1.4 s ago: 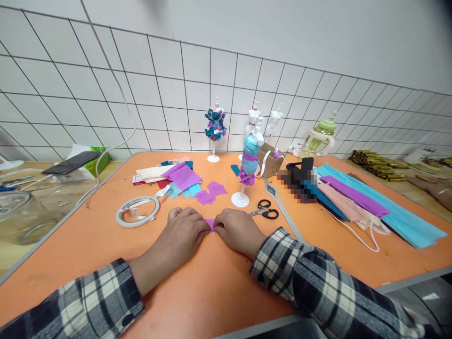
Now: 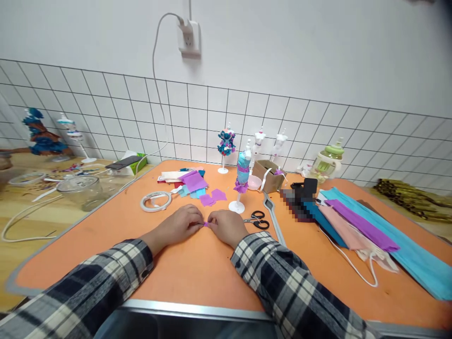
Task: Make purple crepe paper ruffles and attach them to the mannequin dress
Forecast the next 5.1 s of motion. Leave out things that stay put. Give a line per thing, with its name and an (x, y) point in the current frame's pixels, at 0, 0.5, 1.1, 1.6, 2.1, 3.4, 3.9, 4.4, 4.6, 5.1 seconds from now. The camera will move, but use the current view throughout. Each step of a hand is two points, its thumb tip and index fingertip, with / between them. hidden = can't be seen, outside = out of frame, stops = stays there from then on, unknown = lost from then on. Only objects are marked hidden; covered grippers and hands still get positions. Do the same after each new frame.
small purple crepe paper piece: (206, 224) (206, 224) (207, 220) (209, 219) (210, 217) (209, 210) (206, 204) (206, 203) (206, 206) (207, 209)
black-handled scissors: (254, 220) (254, 220) (254, 220) (254, 220) (254, 220) (252, 217) (247, 221) (221, 219) (219, 221) (217, 221)
left hand: (202, 223)/(203, 227) (203, 223)/(204, 226) (203, 219)/(209, 219) (208, 216)/(212, 222) (207, 214)/(209, 220) (207, 210)/(206, 215) (206, 203)/(204, 210) (205, 203)/(207, 206) (205, 206)/(206, 210) (204, 209)/(207, 214)
right hand: (210, 223)/(210, 222) (209, 223)/(209, 224) (211, 221)/(211, 223) (214, 220)/(213, 222) (210, 217)/(208, 216) (262, 210)/(255, 208) (258, 223)/(248, 216) (217, 240)/(221, 218) (216, 242)/(219, 220) (213, 242)/(218, 223)

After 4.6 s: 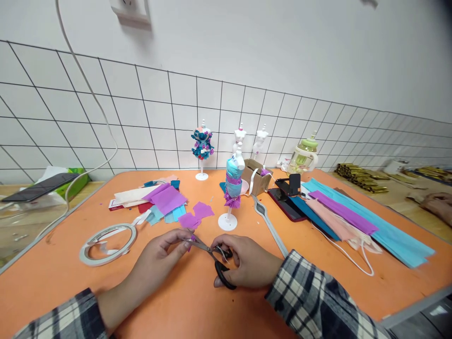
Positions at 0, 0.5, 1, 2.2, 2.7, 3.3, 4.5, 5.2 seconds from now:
small purple crepe paper piece: (192, 239) (194, 243) (193, 240) (203, 264) (206, 275) (201, 261) (207, 258) (205, 257)
black-handled scissors: (213, 253) (211, 256) (214, 254) (221, 250) (237, 248) stops
left hand: (191, 241)/(193, 244) (191, 246)/(195, 249) (193, 245)/(197, 250) (205, 261)/(203, 269) (210, 270)/(204, 279) (204, 256)/(202, 264) (206, 256)/(206, 261) (205, 252)/(208, 258)
right hand: (215, 290)/(212, 253) (212, 291)/(213, 259) (217, 275)/(217, 262) (221, 267)/(208, 250) (207, 268)/(206, 268) (227, 243)/(221, 242) (234, 237)/(232, 241) (206, 269)/(210, 261)

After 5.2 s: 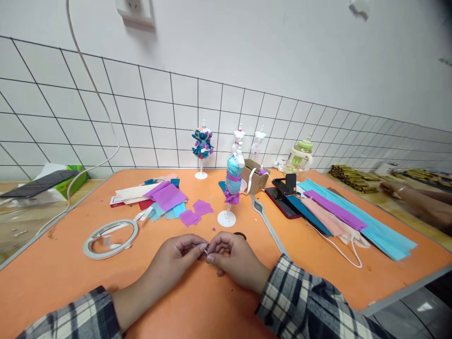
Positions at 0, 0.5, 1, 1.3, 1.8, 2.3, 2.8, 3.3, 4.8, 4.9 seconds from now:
small purple crepe paper piece: (206, 250) (210, 250) (210, 250) (208, 247) (208, 256) (208, 254) (208, 253) (208, 251) (208, 264) (207, 262)
left hand: (206, 245)/(209, 252) (207, 253)/(212, 258) (206, 251)/(212, 255) (205, 246)/(208, 252) (210, 255)/(211, 266) (202, 253)/(209, 256) (197, 253)/(208, 252) (206, 248)/(207, 232) (206, 265)/(207, 273) (207, 260)/(208, 267)
right hand: (207, 260)/(211, 254) (205, 258)/(211, 250) (209, 253)/(211, 249) (208, 252)/(211, 245) (216, 250)/(208, 254) (212, 252)/(211, 254) (212, 253)/(210, 246) (209, 256)/(212, 257) (216, 265)/(213, 267) (216, 263)/(212, 265)

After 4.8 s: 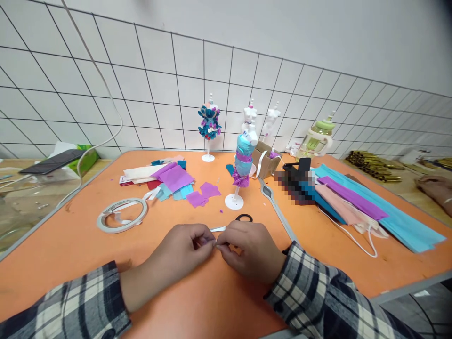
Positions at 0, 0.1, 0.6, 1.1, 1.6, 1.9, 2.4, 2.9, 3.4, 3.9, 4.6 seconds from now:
small purple crepe paper piece: (215, 243) (213, 241) (218, 234) (217, 232) (210, 255) (207, 271) (215, 240) (208, 261) (207, 257) (205, 213) (192, 205)
left hand: (213, 244)/(213, 252) (214, 239)/(215, 246) (220, 237)/(218, 242) (217, 232)/(216, 236) (220, 250)/(213, 258) (220, 268)/(214, 274) (218, 240)/(214, 248) (219, 256)/(215, 265) (218, 251)/(215, 261) (206, 222)/(209, 215) (196, 213)/(196, 211)
right hand: (223, 244)/(219, 246) (222, 242)/(219, 244) (220, 241)/(222, 238) (219, 241)/(221, 239) (216, 245)/(219, 244) (215, 257)/(216, 261) (218, 241)/(214, 235) (219, 249)/(216, 256) (214, 251)/(215, 251) (217, 212)/(217, 213) (202, 225)/(204, 204)

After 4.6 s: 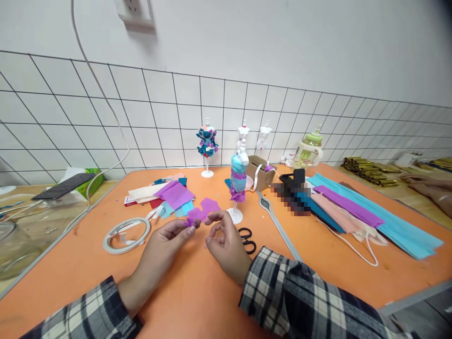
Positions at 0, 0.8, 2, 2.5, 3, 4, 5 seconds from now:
small purple crepe paper piece: (194, 222) (202, 240) (182, 233) (190, 243) (187, 242) (189, 244) (192, 241)
black-handled scissors: (244, 241) (244, 241) (210, 238) (207, 250) (206, 252) (207, 252) (227, 239)
left hand: (197, 230)/(198, 228) (205, 247)/(206, 231) (182, 238)/(184, 238) (190, 250)/(191, 248) (189, 247)/(190, 250) (191, 248)/(194, 253) (192, 242)/(190, 239)
right hand: (203, 242)/(204, 221) (205, 240)/(202, 239) (222, 263)/(215, 240) (209, 296)/(215, 256) (209, 292)/(213, 252) (211, 284)/(215, 257) (231, 254)/(229, 231)

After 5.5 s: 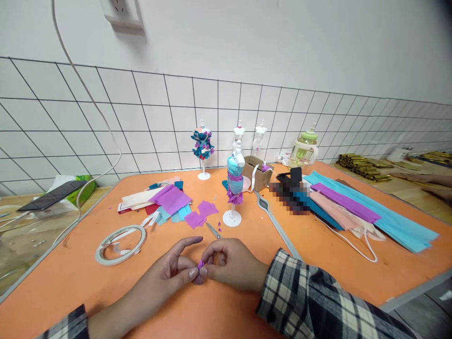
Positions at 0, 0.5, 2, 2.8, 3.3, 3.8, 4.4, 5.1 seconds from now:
small purple crepe paper piece: (201, 266) (201, 254) (202, 262) (204, 254) (201, 264) (208, 261) (236, 218) (241, 207)
left hand: (199, 264)/(202, 242) (202, 260)/(204, 265) (200, 259)/(199, 264) (202, 261)/(201, 264) (204, 265)/(204, 271) (204, 266)/(205, 271) (213, 238)/(212, 230) (243, 214)/(238, 226)
right hand: (199, 274)/(200, 269) (205, 260)/(207, 255) (202, 262)/(205, 257) (208, 260)/(207, 256) (204, 263)/(203, 261) (201, 267)/(200, 249) (235, 218)/(235, 218) (249, 205)/(248, 204)

